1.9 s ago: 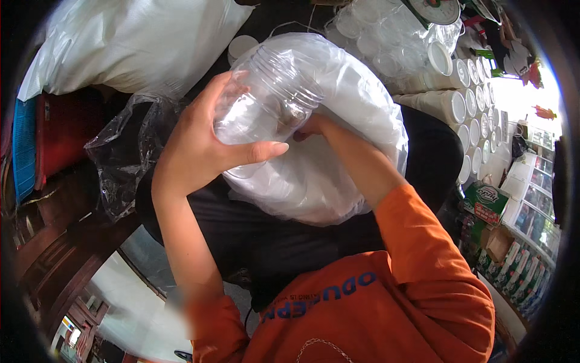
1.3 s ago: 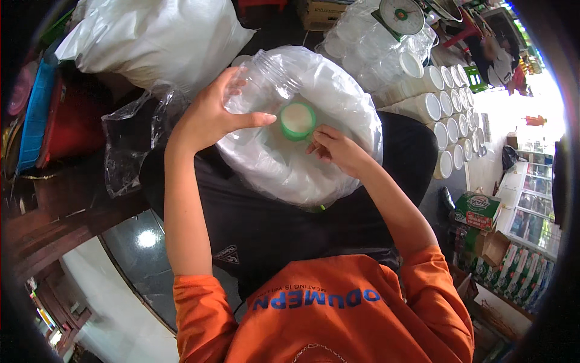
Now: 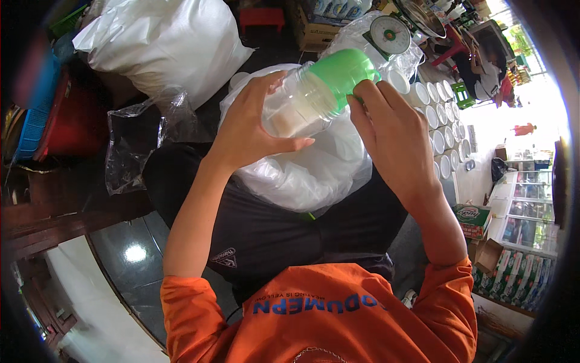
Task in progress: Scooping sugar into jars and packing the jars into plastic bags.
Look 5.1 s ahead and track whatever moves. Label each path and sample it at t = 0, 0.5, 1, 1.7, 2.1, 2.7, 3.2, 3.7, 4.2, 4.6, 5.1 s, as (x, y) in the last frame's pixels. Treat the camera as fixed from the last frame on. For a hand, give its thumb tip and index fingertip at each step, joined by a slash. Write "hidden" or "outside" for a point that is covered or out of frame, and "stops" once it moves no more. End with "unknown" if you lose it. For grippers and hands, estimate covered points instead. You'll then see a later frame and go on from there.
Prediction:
clear plastic jar: (297, 104) (284, 90) (259, 76) (238, 76) (241, 70) (243, 73) (259, 65) (259, 72) (286, 90) (292, 96) (285, 83)
green plastic scoop cup: (344, 76) (324, 51) (335, 92) hidden hidden hidden (287, 136) (302, 132) (351, 92) (335, 80) (319, 54)
left hand: (305, 144)/(286, 75) (302, 125)/(266, 53) (284, 109)/(232, 53) (259, 110)/(205, 59) (263, 107)/(210, 51) (263, 102)/(218, 54) (280, 96)/(231, 45) (274, 101)/(234, 48) (287, 122)/(269, 60) (291, 127)/(279, 65) (294, 112)/(265, 55)
right hand: (355, 112)/(359, 103) (342, 102)/(345, 93) (364, 116)/(369, 121) (282, 153)/(281, 148) (280, 158)/(278, 153) (279, 162)/(280, 161) (301, 150)/(299, 153) (322, 148)/(318, 152) (383, 105)/(379, 115) (360, 93)/(364, 96) (332, 74)/(336, 61)

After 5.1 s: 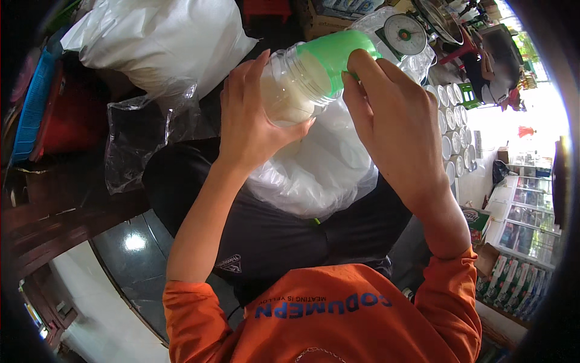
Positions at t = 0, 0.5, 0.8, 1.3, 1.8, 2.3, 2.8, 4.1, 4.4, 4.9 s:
clear plastic jar: (294, 87) (261, 70) (263, 69) (253, 63) (234, 66) (240, 64) (261, 53) (299, 83) (298, 84) (298, 79)
green plastic scoop cup: (337, 61) (278, 13) (279, 16) (338, 108) hidden hidden hidden (371, 79) (348, 67) (329, 47)
left hand: (301, 119)/(273, 55) (295, 98)/(222, 38) (294, 98)/(225, 40) (282, 94)/(216, 44) (263, 97)/(199, 49) (265, 100)/(206, 41) (288, 88)/(227, 30) (308, 120)/(278, 48) (306, 117)/(278, 51) (310, 112)/(269, 48)
right hand: (350, 85)/(356, 71) (303, 70)/(292, 49) (310, 69)/(297, 50) (373, 131)/(376, 128) (280, 116)/(277, 112) (279, 159)/(281, 158) (291, 149)/(290, 153) (409, 94)/(403, 106) (384, 71)/(390, 72) (347, 63)/(359, 56)

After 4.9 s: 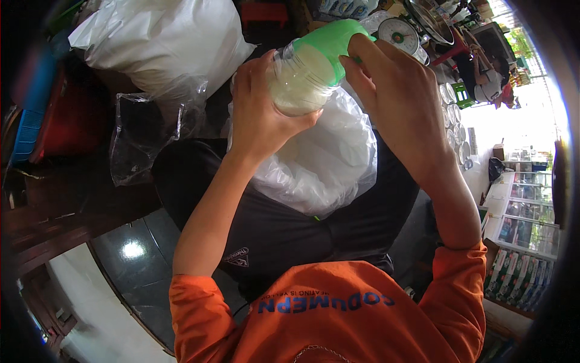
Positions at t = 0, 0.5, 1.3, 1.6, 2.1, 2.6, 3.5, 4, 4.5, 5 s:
clear plastic jar: (303, 80) (292, 75) (290, 75) (295, 78) (253, 71) (258, 68) (260, 68) (257, 65) (262, 72) (278, 76)
green plastic scoop cup: (333, 50) (322, 25) (323, 25) (325, 28) (335, 156) (315, 149) (307, 154) (308, 149) (312, 154) (309, 148)
left hand: (313, 111)/(277, 51) (313, 106)/(264, 49) (311, 103)/(260, 49) (312, 107)/(265, 52) (285, 99)/(226, 56) (285, 98)/(228, 56) (284, 96)/(232, 56) (279, 95)/(231, 56) (282, 100)/(235, 61) (293, 108)/(251, 61)
right hand: (350, 64)/(360, 57) (355, 72)/(342, 45) (357, 70)/(367, 65) (364, 68)/(373, 64) (361, 141)/(366, 136) (330, 142)/(339, 141) (321, 149)/(329, 148) (322, 147)/(330, 145) (327, 148)/(336, 147) (326, 142)/(333, 141)

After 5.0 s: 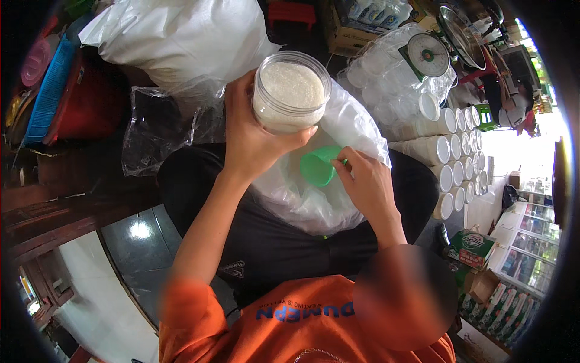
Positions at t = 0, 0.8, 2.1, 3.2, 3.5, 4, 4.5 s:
clear plastic jar: (291, 93) (370, 119) (473, 26) (475, 33) (475, 33) (475, 33) (463, 31)
green plastic scoop cup: (321, 166) hidden (321, 120) stops
white jar lid: (430, 107) (430, 107) (430, 107) (433, 106) (431, 102) (506, 43) (479, 19)
left hand: (306, 127)/(264, 73) (371, 159)/(349, 88) (424, 107)/(420, 76) (419, 104)/(411, 78) (434, 115)/(408, 74) (432, 91)/(397, 55) (423, 87)/(394, 52)
right hand: (338, 163)/(346, 161) (373, 178)/(409, 115) (462, 20)/(473, 14) (417, 111)/(446, 105) (412, 125)/(446, 91) (496, 35)/(508, 31) (466, 9)/(472, 7)

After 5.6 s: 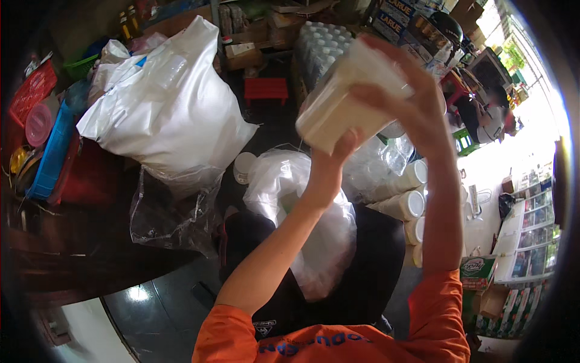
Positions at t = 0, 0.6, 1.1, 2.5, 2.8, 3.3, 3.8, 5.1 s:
clear plastic jar: (350, 98) (322, 99) (340, 110) (381, 194) (372, 189) (402, 213) (397, 243) hidden
white jar lid: (381, 65) (344, 69) (354, 90) (412, 179) (403, 182) (400, 207) (411, 241) hidden
left hand: (337, 128)/(324, 104) (284, 116)/(321, 104) (307, 120)/(348, 116) (358, 162)/(390, 187) (349, 168)/(373, 168) (344, 165)/(361, 173) (351, 155)/(355, 160) (275, 252)/(234, 232)
right hand: (358, 89)/(365, 41) (368, 93)/(389, 59) (358, 86)/(355, 46) (403, 224)/(395, 183) (405, 217)/(415, 182) (413, 246)/(442, 199) (396, 247)/(418, 228) (333, 235)/(345, 213)

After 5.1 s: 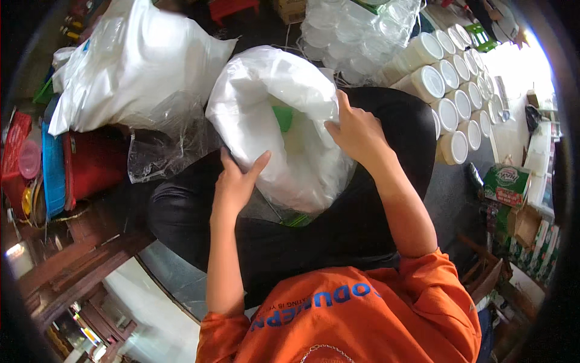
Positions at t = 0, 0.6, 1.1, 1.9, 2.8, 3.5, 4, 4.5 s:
open white sugar sack with plastic liner: (283, 129) (278, 124) (256, 133) (235, 149) (291, 114) (285, 115) (280, 121) (272, 114)
left hand: (264, 159)/(222, 149) (208, 144)/(200, 133) (197, 162)/(187, 145) (202, 169)/(189, 156) (212, 119)/(215, 114) (212, 129)/(209, 116) (192, 155)/(176, 131) (257, 209)/(271, 171)
right hand: (331, 125)/(341, 96) (354, 125)/(364, 85) (292, 84)/(315, 63) (272, 147)/(272, 118) (350, 117)/(361, 107) (348, 106)/(357, 93) (376, 97)/(384, 81) (343, 163)/(320, 152)

